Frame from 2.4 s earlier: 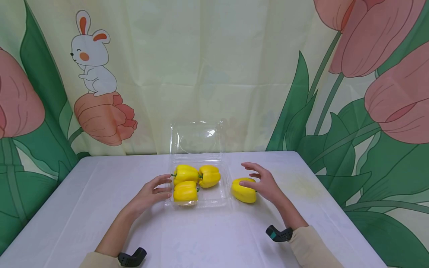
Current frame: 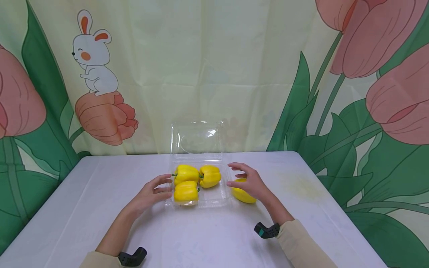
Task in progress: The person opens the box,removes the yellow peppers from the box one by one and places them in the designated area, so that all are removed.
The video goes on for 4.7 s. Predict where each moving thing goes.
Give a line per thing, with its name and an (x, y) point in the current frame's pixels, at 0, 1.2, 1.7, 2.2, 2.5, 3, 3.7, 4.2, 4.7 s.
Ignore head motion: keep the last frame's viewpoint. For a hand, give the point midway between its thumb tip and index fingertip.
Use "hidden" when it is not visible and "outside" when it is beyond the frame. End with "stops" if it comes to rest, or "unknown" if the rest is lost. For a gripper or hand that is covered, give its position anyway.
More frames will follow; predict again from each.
right hand: (229, 174) (225, 173) (223, 172) (220, 172) (219, 172) (216, 172) (214, 173) (212, 173) (210, 174)

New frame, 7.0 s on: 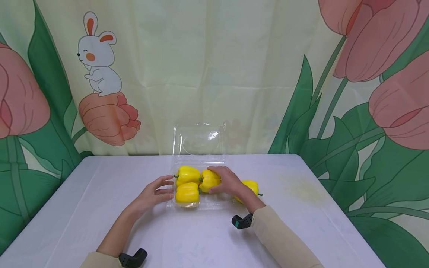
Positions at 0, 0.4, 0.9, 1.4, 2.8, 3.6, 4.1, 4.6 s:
yellow bell pepper: (210, 180) (211, 180) (211, 179) (212, 177) (215, 175) (218, 173) (219, 172) (221, 172)
right hand: (209, 180) (210, 180) (210, 178) (211, 177) (214, 174) (217, 172) (218, 172) (220, 170)

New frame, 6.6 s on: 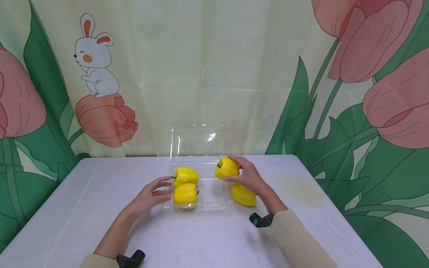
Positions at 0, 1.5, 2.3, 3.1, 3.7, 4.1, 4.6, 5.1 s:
yellow bell pepper: (227, 168) (235, 167) (238, 168) (240, 169) (241, 170) stops
right hand: (229, 167) (237, 166) (240, 166) (242, 166) stops

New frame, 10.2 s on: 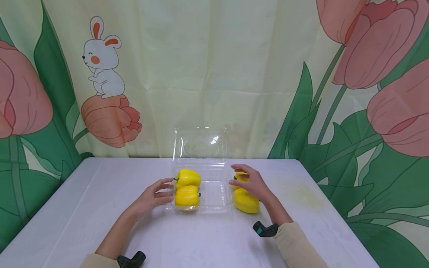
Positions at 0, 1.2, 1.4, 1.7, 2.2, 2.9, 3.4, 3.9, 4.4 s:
right hand: (233, 174) (230, 174) (229, 174) (227, 174) (223, 177) (219, 180) (216, 182) (213, 184) (210, 186)

